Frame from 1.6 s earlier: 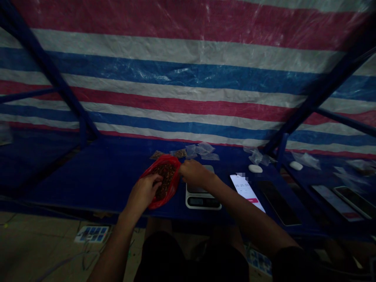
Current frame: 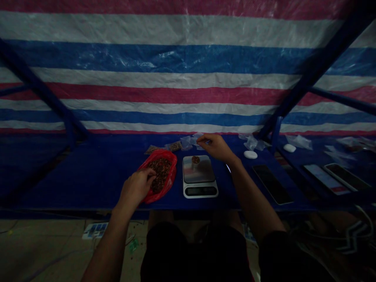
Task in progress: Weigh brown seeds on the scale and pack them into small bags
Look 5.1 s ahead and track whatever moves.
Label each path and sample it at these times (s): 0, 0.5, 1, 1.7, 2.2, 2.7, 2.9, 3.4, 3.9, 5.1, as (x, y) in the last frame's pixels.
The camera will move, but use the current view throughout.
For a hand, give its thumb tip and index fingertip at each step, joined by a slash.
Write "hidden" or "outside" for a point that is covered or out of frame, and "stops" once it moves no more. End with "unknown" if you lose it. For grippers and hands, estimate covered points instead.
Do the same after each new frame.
small clear zip bag: (186, 143) (186, 143) (186, 143) (186, 142) (189, 138) (169, 142) (163, 146) (154, 154) (158, 162) (183, 161)
left hand: (154, 176)/(156, 176) (172, 165)/(175, 163) (195, 156)/(197, 156) (184, 142)/(191, 140) (186, 139)/(191, 136) (163, 142)/(163, 136) (153, 149)/(157, 148) (149, 160)/(148, 161) (168, 164)/(164, 149) (189, 167)/(189, 148)
right hand: (199, 142)/(196, 142) (205, 140)/(202, 138) (205, 142)/(201, 141) (207, 140)/(204, 139) (207, 140)/(204, 139) (207, 142)/(204, 140) (208, 142)/(205, 141) (206, 144)/(203, 142) (203, 165)/(198, 154) (193, 165)/(186, 159)

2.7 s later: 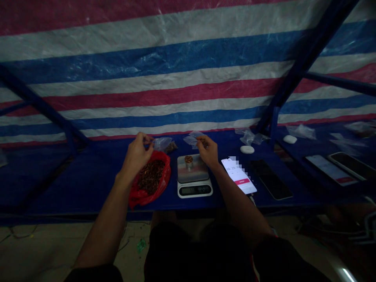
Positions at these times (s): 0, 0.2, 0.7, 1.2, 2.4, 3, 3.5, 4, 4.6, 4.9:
small clear cup: (189, 162) (189, 162) (189, 162) (189, 162) (189, 161) (183, 156) (174, 151) (194, 161) (192, 166) (192, 166)
small clear zip bag: (162, 144) (155, 149) (144, 157) (149, 165) (176, 162) (174, 162) (166, 154) (174, 141) (171, 147) (169, 149)
left hand: (153, 144)/(153, 139) (142, 153)/(148, 151) (136, 164)/(135, 165) (155, 167)/(152, 152) (181, 168)/(180, 149) (182, 167)/(178, 150) (176, 157)/(169, 141) (180, 143)/(176, 130) (174, 151)/(171, 138) (153, 169)/(154, 163)
right hand: (198, 141)/(196, 140) (199, 142)/(196, 140) (197, 143)/(195, 142) (194, 164)/(190, 154) (185, 165)/(178, 160) (176, 160)/(174, 156) (177, 154)/(162, 148) (193, 164)/(187, 152) (203, 168)/(203, 159) (211, 182)/(208, 175)

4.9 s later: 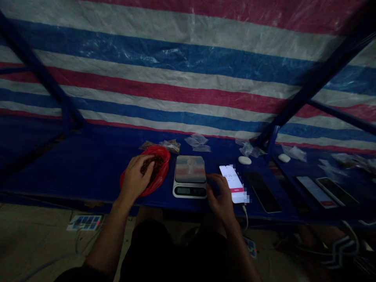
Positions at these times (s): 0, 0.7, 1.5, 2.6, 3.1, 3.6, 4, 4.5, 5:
left hand: (153, 162)/(154, 156) (154, 176)/(156, 170) (152, 172)/(154, 168) (153, 172)/(156, 171) (155, 168)/(157, 168) (170, 156)/(173, 156) (192, 159)/(195, 160) (192, 161)/(199, 159) (185, 164)/(186, 161)
right hand: (208, 184)/(206, 177) (207, 190)/(205, 196) (206, 188)/(205, 194) unknown

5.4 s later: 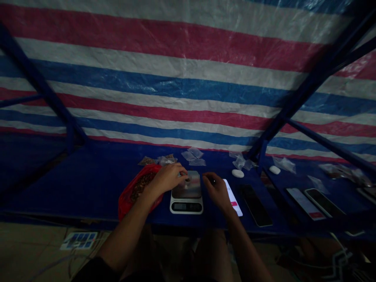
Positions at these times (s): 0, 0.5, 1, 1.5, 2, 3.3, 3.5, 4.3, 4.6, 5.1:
left hand: (186, 176)/(187, 176) (154, 176)/(157, 177) (153, 185)/(159, 179) (153, 183)/(159, 182) (153, 180)/(158, 182) (193, 177)/(194, 174) (181, 171)/(183, 170) (152, 183)/(156, 183) (150, 181)/(154, 183) (168, 173)/(171, 173)

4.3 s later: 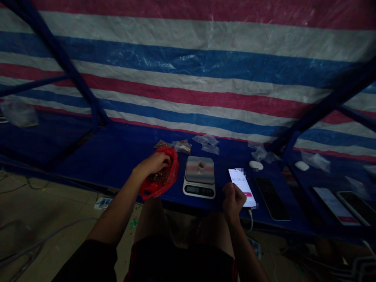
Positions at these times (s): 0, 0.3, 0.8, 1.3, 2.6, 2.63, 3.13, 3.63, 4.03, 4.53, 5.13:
left hand: (166, 165)/(170, 165) (165, 163)/(168, 165) (183, 157)/(186, 158) (203, 164)/(208, 165) (189, 159)/(191, 162) (190, 159)/(190, 162) (202, 161)/(205, 163) (149, 176)/(143, 171) (153, 164)/(150, 153) (170, 169)/(175, 162) (168, 162)/(172, 162)

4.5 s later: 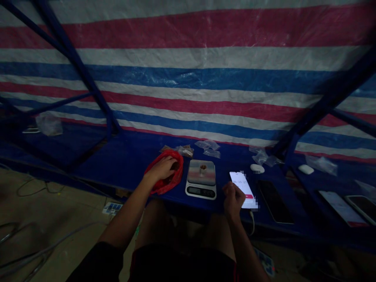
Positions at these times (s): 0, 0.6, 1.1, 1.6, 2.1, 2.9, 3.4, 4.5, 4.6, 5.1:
left hand: (174, 171)/(178, 165) (172, 164)/(175, 165) (204, 164)/(207, 165) (204, 165)/(208, 166) (206, 165)/(209, 166) (190, 156)/(194, 157) (186, 162)/(189, 163) (174, 170)/(178, 167) (175, 168)/(178, 167) (176, 162)/(179, 163)

